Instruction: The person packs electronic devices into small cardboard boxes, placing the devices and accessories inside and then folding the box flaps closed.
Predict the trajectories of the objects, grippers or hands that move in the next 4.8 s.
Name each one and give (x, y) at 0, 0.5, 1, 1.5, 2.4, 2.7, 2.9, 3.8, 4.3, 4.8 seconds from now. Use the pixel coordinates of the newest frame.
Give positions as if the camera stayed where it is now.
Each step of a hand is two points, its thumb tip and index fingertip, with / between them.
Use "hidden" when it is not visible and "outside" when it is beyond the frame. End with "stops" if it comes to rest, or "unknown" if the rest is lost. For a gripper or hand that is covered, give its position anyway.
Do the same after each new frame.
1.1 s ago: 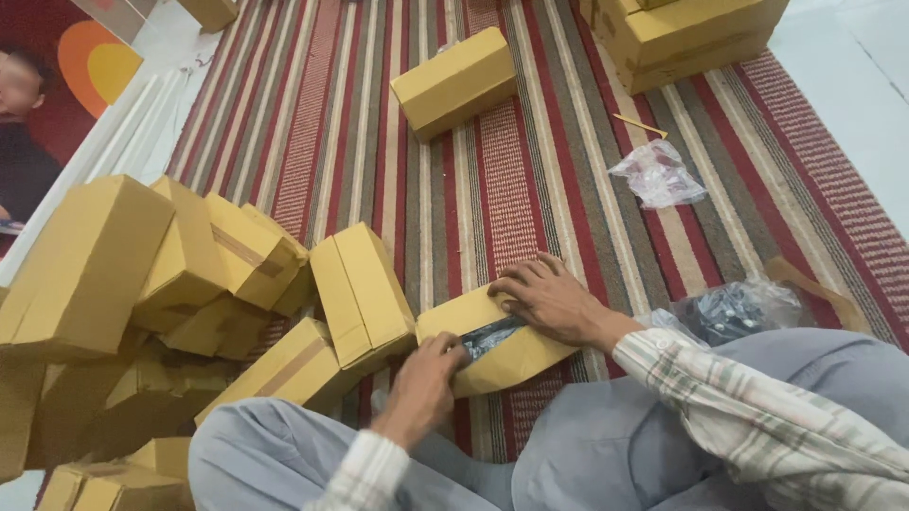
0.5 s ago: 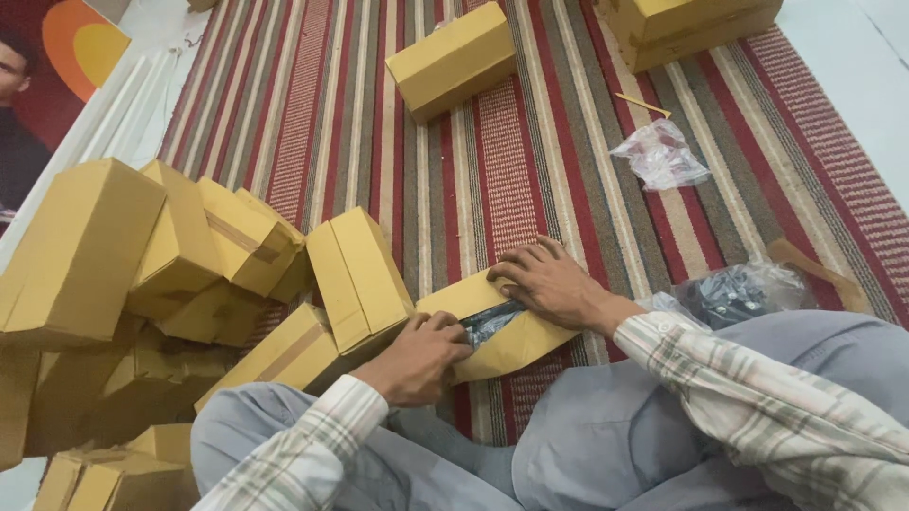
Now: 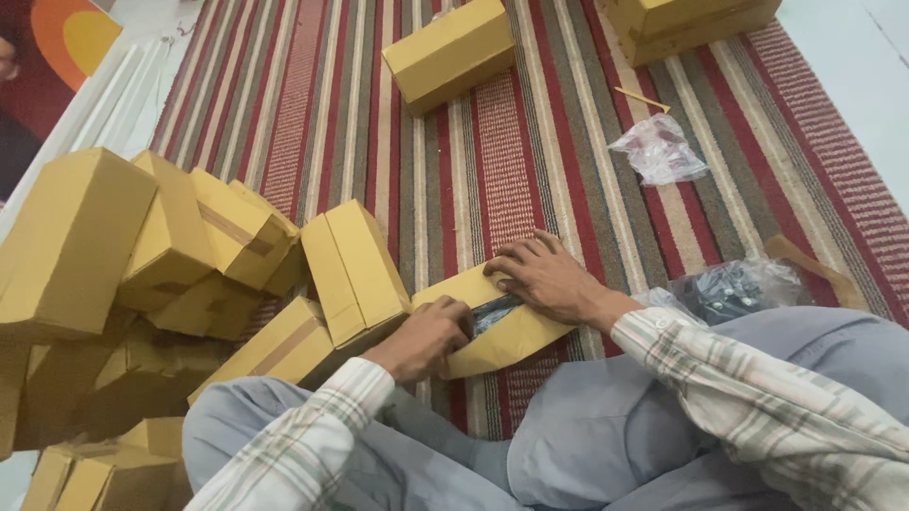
yellow cardboard box with device inside: (490, 318) (486, 316) (481, 310) (501, 301) (407, 258) (241, 292) (269, 299) hidden hidden hidden
yellow cardboard box with loose flaps: (449, 54) (449, 54) (449, 54) (449, 54) (449, 54) (449, 54) (449, 54) (454, 49) (468, 64) (425, 107)
left hand: (447, 353)/(453, 357) (455, 350)/(440, 343) (488, 338)/(467, 280) (506, 356)/(482, 279) (419, 294)/(391, 199) (262, 322)/(223, 248) (275, 325)/(257, 260) (411, 71)/(385, 40) (424, 76)/(425, 69) (377, 120)/(377, 125)
right hand: (497, 286)/(491, 269) (495, 287)/(489, 269) (496, 281)/(494, 253) (530, 282)/(564, 257) (556, 192)/(531, 230) (529, 237)/(526, 252) (529, 248)/(537, 263) (489, 70)/outside outside (446, 16)/(448, 37)

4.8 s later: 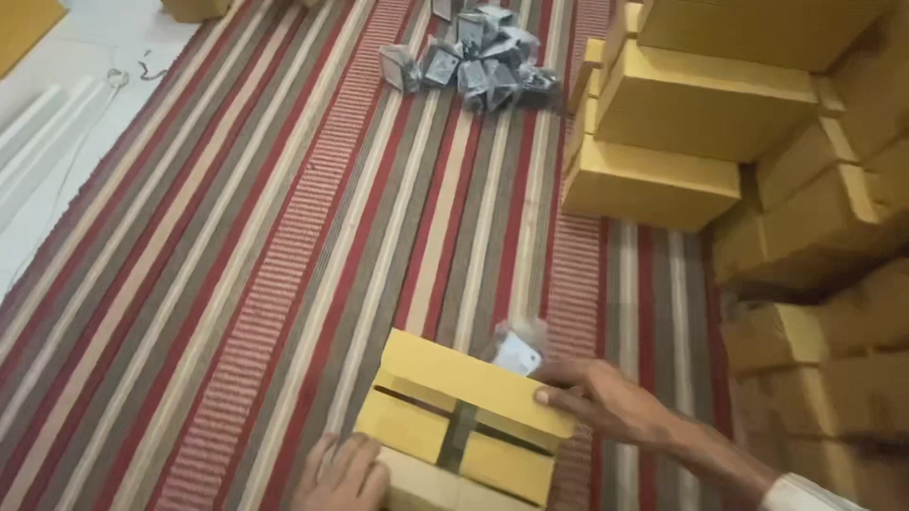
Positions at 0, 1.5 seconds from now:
yellow cardboard box with loose flaps: (457, 433) (383, 195)
left hand: (381, 478)/(379, 472) (298, 207)/(300, 189)
right hand: (542, 402)/(529, 394) (553, 312)/(550, 261)

